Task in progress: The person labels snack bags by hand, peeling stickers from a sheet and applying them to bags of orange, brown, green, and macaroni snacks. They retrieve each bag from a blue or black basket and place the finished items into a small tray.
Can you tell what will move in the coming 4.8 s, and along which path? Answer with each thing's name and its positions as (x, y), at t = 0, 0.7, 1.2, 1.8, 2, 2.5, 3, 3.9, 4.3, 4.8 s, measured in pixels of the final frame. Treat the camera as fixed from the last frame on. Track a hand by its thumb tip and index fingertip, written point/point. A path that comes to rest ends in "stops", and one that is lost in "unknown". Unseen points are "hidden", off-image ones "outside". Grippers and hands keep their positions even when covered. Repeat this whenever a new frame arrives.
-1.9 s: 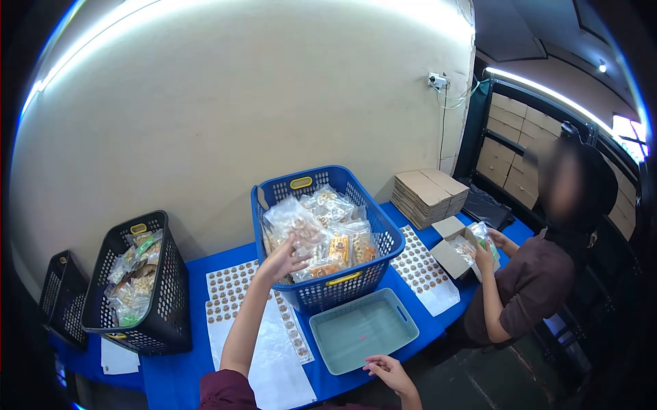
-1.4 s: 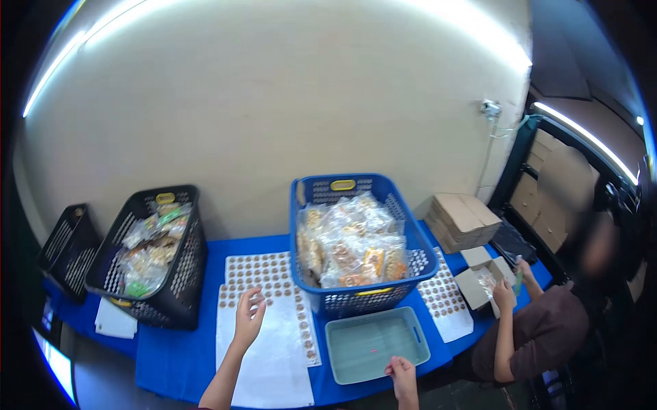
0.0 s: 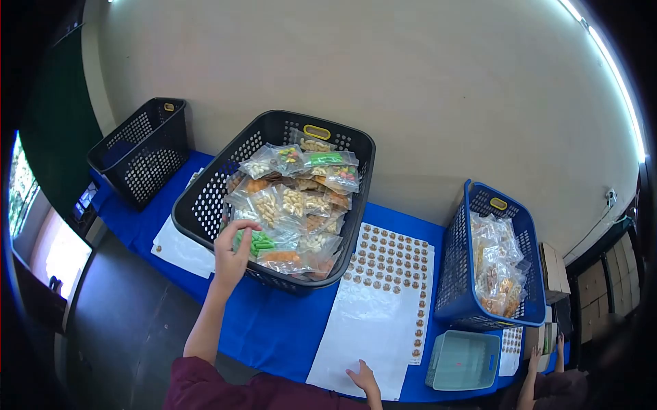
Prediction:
bag of orange ball snacks: (282, 257) (282, 257) (307, 248) (247, 245) (209, 285) (198, 315) (202, 303) (208, 304) (278, 323) (433, 343)
round brown sticker: hidden hidden hidden hidden (403, 290) (403, 290) (398, 286) (400, 288) (427, 295) (505, 334)
left hand: (251, 230)/(257, 228) (294, 261)/(296, 236) (296, 257)/(305, 224) (216, 228)/(251, 214) (182, 279)/(213, 255) (179, 321)/(188, 297) (183, 308)/(193, 285) (188, 306)/(200, 284) (249, 328)/(264, 299) (424, 344)/(424, 330)
right hand: (346, 371)/(362, 360) (341, 376)/(356, 368) (332, 381)/(354, 370) (341, 370)/(352, 369) (349, 362)/(357, 363) (391, 297)/(400, 287) (387, 297)/(400, 288) (389, 299)/(394, 291) (398, 305)/(403, 296) (468, 337)/(465, 334)

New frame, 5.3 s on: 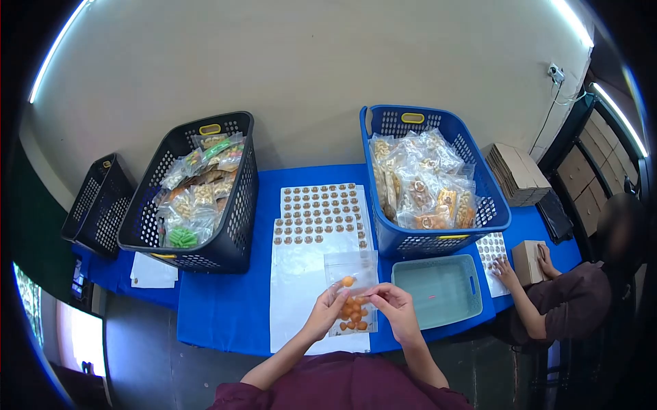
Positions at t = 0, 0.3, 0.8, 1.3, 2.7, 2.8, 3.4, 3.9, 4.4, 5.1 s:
bag of orange ball snacks: (351, 295) (356, 292) (358, 278) (361, 263) (347, 289) (353, 291) (358, 292) (359, 290) (360, 290) (354, 285)
round brown sticker: (368, 295) (390, 301) (408, 260) (423, 251) (381, 285) (379, 294) (367, 298) (368, 296) (366, 297) (364, 288)
left hand: (346, 292)/(351, 283) (346, 283)/(359, 279) (354, 258)/(366, 258) (360, 278)/(366, 269) (351, 296)/(355, 289) (354, 298)/(359, 292) (349, 291)/(362, 294) (356, 296)/(363, 290) (355, 293)/(360, 291) (350, 284)/(352, 282)
right hand: (374, 297)/(372, 293) (388, 302)/(389, 288) (372, 302)/(396, 262) (380, 286)/(410, 255) (387, 288)/(389, 275) (382, 292)/(379, 288) (369, 293)/(375, 280) (367, 294)/(379, 280) (362, 290)/(363, 285) (360, 292)/(358, 282)

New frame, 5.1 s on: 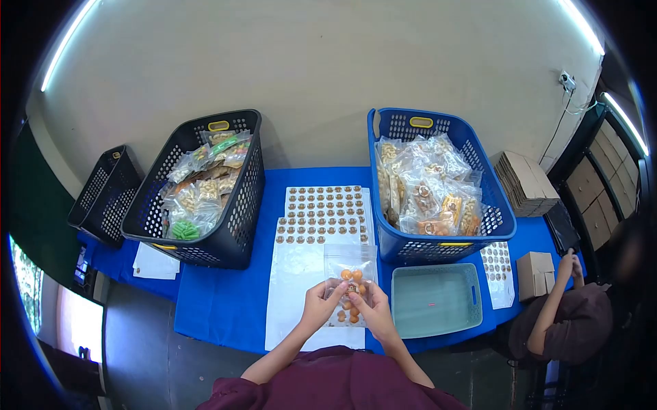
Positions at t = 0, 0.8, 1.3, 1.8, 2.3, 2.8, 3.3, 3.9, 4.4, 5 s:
bag of orange ball snacks: (349, 287) (360, 291) (365, 291) (361, 299) (340, 306) (323, 303) (317, 297) (388, 312) (389, 303) (379, 312)
round brown sticker: (350, 289) (359, 300) (365, 298) (360, 306) (338, 309) (322, 307) (315, 304) (386, 315) (387, 308) hidden
left hand: (344, 286)/(347, 284) (352, 302)/(349, 282) (357, 298)/(360, 292) (351, 305)/(356, 299) (337, 314)/(338, 305) (318, 310)/(321, 300) (311, 298)/(316, 295) (380, 320)/(385, 311) (386, 301)/(387, 300) (380, 297)/(379, 296)
right hand: (353, 294)/(353, 284) (370, 296)/(367, 279) (372, 297)/(371, 290) (368, 303)/(362, 300) (345, 303)/(342, 305) (330, 301)/(327, 301) (318, 310)/(320, 297) (395, 311)/(392, 312) (391, 314)/(393, 304) (397, 310)/(402, 301)

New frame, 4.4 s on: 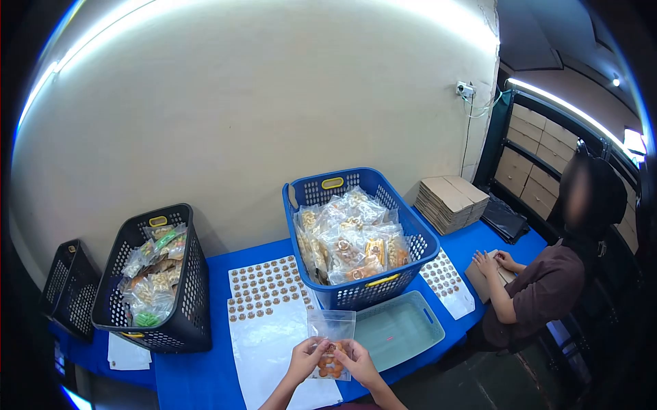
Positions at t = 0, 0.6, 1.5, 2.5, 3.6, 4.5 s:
bag of orange ball snacks: (331, 345) (324, 354) (240, 348) (254, 365) (237, 347) (310, 318)
round brown sticker: (331, 350) hidden hidden hidden (242, 346) (313, 322)
left hand: (327, 344)/(330, 343) (317, 341)/(318, 341) (211, 327)/(215, 334) (229, 364)/(232, 361) (212, 313)/(215, 320) (309, 337)/(310, 329)
right hand: (335, 354)/(335, 345) (334, 348)/(336, 340) (234, 358)/(241, 356) (233, 362)/(240, 357) (269, 376)/(272, 375) (329, 343)/(328, 348)

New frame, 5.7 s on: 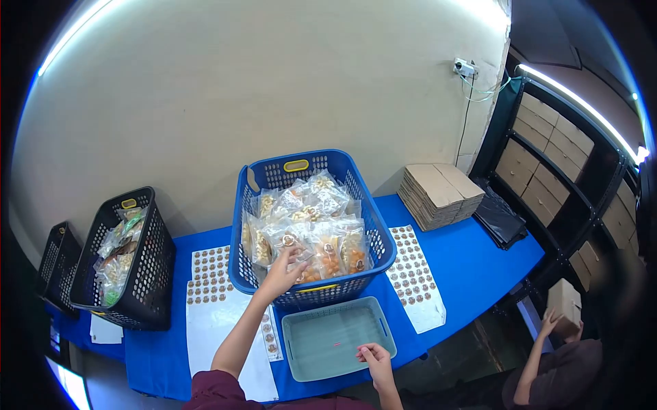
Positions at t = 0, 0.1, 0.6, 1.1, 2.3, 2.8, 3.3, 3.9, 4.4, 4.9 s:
bag of green stick snacks: (111, 295) (111, 295) (111, 295) (111, 295) (107, 298) (99, 289) (130, 319) (93, 311) (95, 300) (92, 300)
left hand: (305, 264)/(298, 250) (292, 266)/(287, 251) (193, 318)/(194, 313) (127, 316)/(129, 313) (122, 301)/(123, 296) (99, 290)/(100, 287) (140, 335)/(145, 326) (99, 324)/(100, 319) (98, 313)/(100, 308) (98, 311)/(99, 307)
right hand: (364, 348)/(359, 349) (364, 346)/(359, 349) (326, 319)/(327, 331) (260, 314)/(260, 325) (185, 327)/(185, 336) (170, 339)/(173, 336) (154, 334)/(155, 335) (224, 307)/(226, 295) (222, 309)/(222, 298) (222, 311)/(220, 303)

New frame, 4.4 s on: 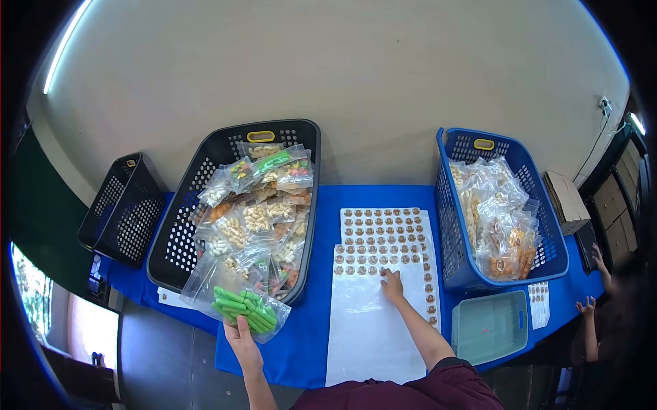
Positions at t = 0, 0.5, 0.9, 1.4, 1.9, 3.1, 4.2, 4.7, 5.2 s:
bag of green stick snacks: (238, 301) (239, 301) (242, 306) (353, 328) (368, 342) (368, 339) (370, 345) (371, 349) (368, 350)
round brown sticker: (384, 272) (378, 276) (377, 292) (375, 361) (372, 357) (371, 350) (373, 357) (373, 359) (368, 360)
left hand: (238, 318)/(236, 305) (242, 319)/(238, 306) (246, 324)/(243, 311) (350, 342)/(352, 329) (365, 353)/(365, 343) (362, 348)/(364, 341) (363, 351)/(366, 344) (372, 365)/(369, 349) (364, 353)/(365, 351)
right hand: (382, 284)/(384, 272) (380, 287)/(378, 276) (379, 292)/(378, 288) (385, 351)/(384, 335) (381, 353)/(391, 340) (372, 352)/(381, 334) (383, 344)/(380, 342) (377, 345)/(372, 344) (375, 352)/(371, 344)

